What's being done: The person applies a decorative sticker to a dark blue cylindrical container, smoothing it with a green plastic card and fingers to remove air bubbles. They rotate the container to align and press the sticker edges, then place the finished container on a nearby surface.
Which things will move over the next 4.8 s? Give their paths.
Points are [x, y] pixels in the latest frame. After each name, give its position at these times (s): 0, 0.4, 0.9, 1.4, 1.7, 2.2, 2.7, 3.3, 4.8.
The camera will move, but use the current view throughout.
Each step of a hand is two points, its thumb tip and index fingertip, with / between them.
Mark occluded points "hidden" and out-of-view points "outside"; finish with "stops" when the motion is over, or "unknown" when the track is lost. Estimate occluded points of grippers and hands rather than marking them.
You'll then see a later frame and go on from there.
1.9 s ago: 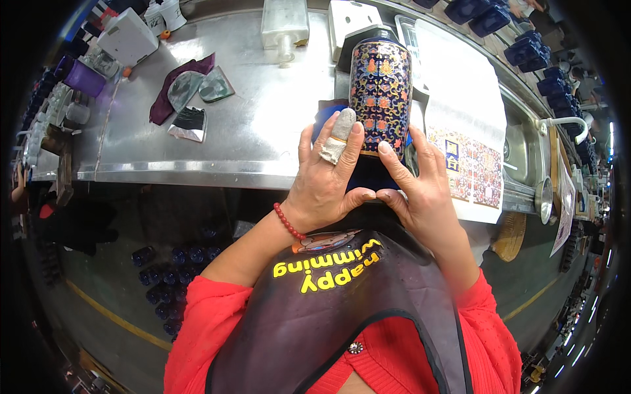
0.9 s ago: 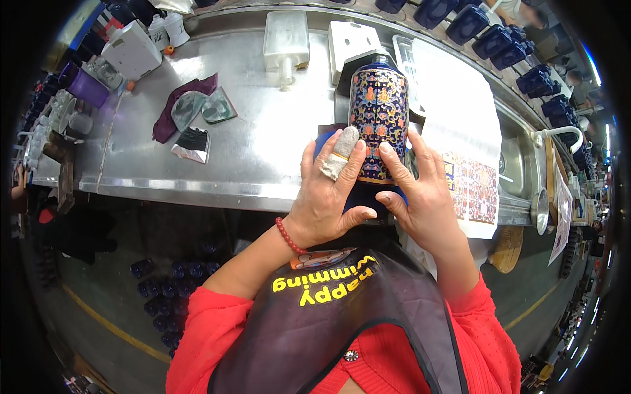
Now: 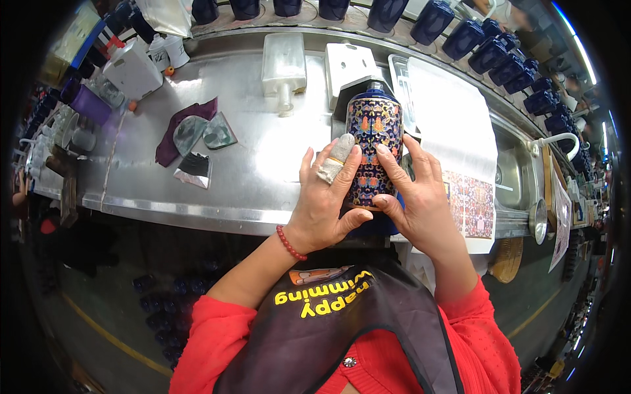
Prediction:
green plastic card: hidden hidden hidden hidden hidden hidden hidden [410, 109] [400, 96]
left hand: [375, 222]/[355, 147] [376, 210]/[356, 138] [383, 200]/[372, 131] [392, 190]/[379, 125] [397, 184]/[378, 116] [398, 175]/[376, 109] [396, 159]/[371, 100] [381, 152]/[366, 101] [383, 164]/[366, 97]
right hand: [375, 198]/[382, 149] [376, 188]/[384, 139] [376, 184]/[387, 135] [383, 178]/[399, 129] [387, 175]/[398, 130] [384, 175]/[399, 128] [393, 169]/[405, 121] [415, 118]/[416, 99] [418, 121]/[397, 91]

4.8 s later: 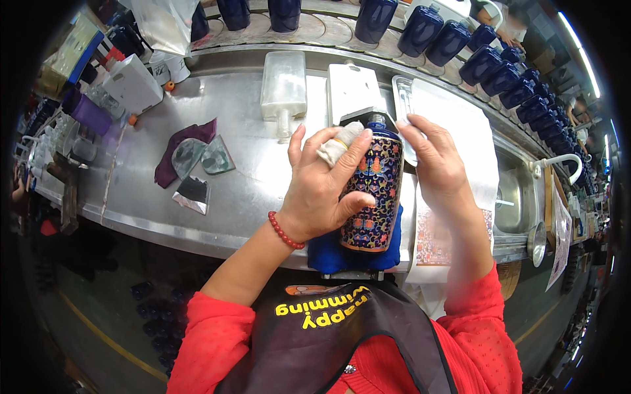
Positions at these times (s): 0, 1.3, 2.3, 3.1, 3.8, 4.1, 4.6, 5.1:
green plastic card: [402, 129] [405, 149] [368, 267] hidden hidden hidden [406, 253] [385, 265]
left hand: [380, 206]/[367, 132] [373, 241]/[362, 176] [357, 248]/[339, 190] [363, 237]/[337, 181] [360, 233]/[337, 180] [361, 234]/[339, 181] [364, 250]/[339, 184] [363, 251]/[340, 185]
right hand: [420, 155]/[400, 126] [408, 161]/[408, 145] [391, 273]/[375, 271] [401, 253]/[373, 235] [402, 251]/[371, 231] [401, 251]/[370, 232] [407, 261]/[401, 235] [394, 260]/[386, 232]

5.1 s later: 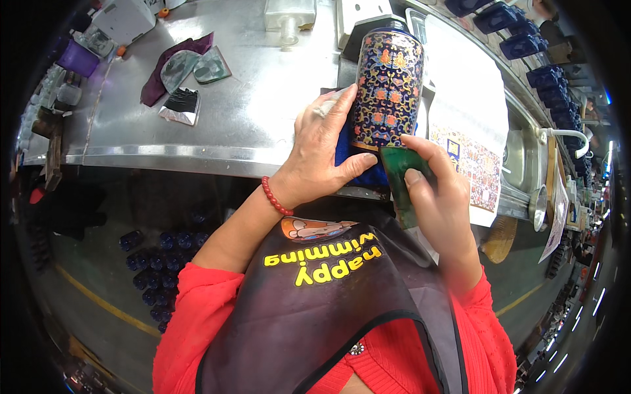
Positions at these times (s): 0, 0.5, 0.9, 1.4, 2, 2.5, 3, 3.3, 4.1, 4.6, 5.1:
green plastic card: [402, 177] [403, 176] [427, 168] hidden hidden hidden [437, 94] hidden hidden hidden hidden
left hand: [373, 164]/[351, 88] [367, 150]/[351, 88] [382, 156]/[350, 88] [374, 204]/[359, 139] [376, 201]/[361, 138] [377, 200]/[365, 135] [380, 173]/[369, 111] [392, 165]/[368, 86] [394, 179]/[403, 112] [412, 179]/[412, 103] [431, 162]/[415, 72]
right hand: [413, 172]/[406, 137] [415, 171]/[407, 135] [435, 171]/[429, 137] [408, 176]/[389, 142] [408, 176]/[389, 141] [414, 175]/[398, 139] [435, 105]/[437, 81] [426, 121]/[410, 82] [418, 121]/[403, 82] [426, 117]/[420, 78] [425, 120]/[420, 84]

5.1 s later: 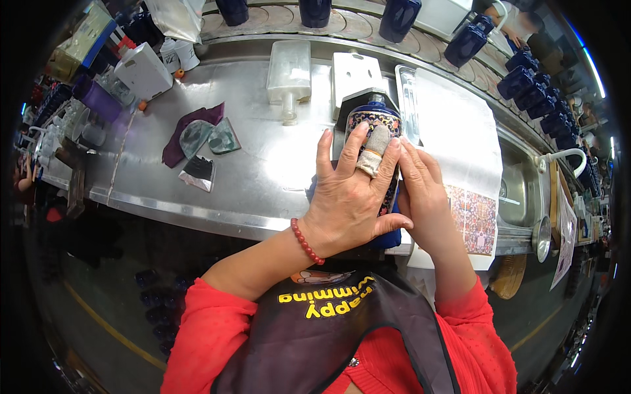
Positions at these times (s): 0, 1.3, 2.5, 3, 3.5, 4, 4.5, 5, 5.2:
dark blue bottle with floral decal: [375, 153] [370, 163] stops
green plastic card: hidden [411, 159] [409, 103] [366, 245] [416, 121] [367, 246] [397, 122] [370, 222] [414, 122]
left hand: [411, 225]/[393, 144] [367, 225]/[353, 164] [366, 222]/[347, 163] [363, 223]/[342, 162] [365, 225]/[337, 158] [364, 224]/[341, 159] [362, 222]/[339, 162] stops
right hand: [410, 183]/[401, 152] [395, 195]/[391, 179] [389, 143]/[388, 131] [377, 214]/[372, 205] [395, 158]/[391, 146] [384, 226]/[381, 217] [391, 169]/[389, 153] [389, 195]/[382, 189] [392, 161]/[391, 145]

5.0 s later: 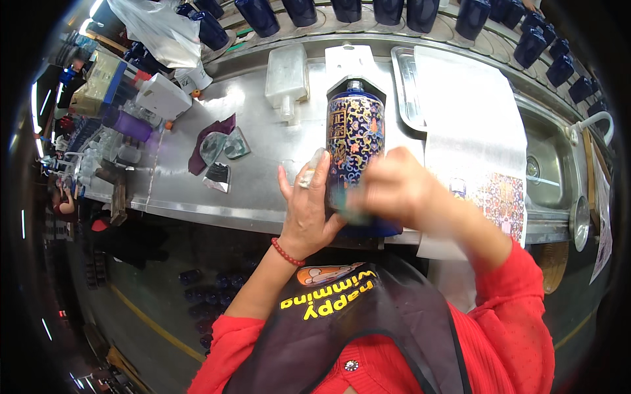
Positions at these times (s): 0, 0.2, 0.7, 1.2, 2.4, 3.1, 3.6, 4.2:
green plastic card: [353, 209] [387, 100] [346, 211] [395, 177] [394, 181] [403, 175] [408, 172] [408, 168]
left hand: [357, 212]/[326, 154] [358, 209]/[326, 153] [358, 211]/[330, 152] [334, 204]/[353, 194] [335, 227]/[347, 206] [349, 206]/[348, 147] [350, 166]/[350, 117] [348, 159]/[350, 116]
right hand: [374, 180]/[360, 174] [371, 144]/[367, 129] [375, 197]/[360, 186] [398, 180]/[397, 172] [395, 178]/[392, 172] [403, 172]/[403, 168] [407, 170]/[407, 166] [405, 166]/[407, 162]

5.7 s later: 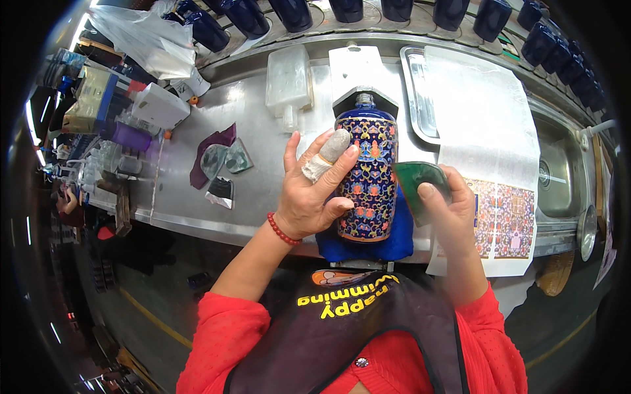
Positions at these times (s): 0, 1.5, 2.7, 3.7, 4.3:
green plastic card: [420, 187] hidden [401, 186] hidden [368, 242]
left hand: [355, 206]/[353, 148] [343, 149]/[336, 116] [349, 227]/[355, 203] [350, 226]/[329, 159] [361, 239]/[334, 167]
right hand: [420, 185]/[421, 174] [393, 190]/[394, 153] [383, 215]/[371, 186] [388, 238]/[374, 211] [392, 251]/[378, 245]

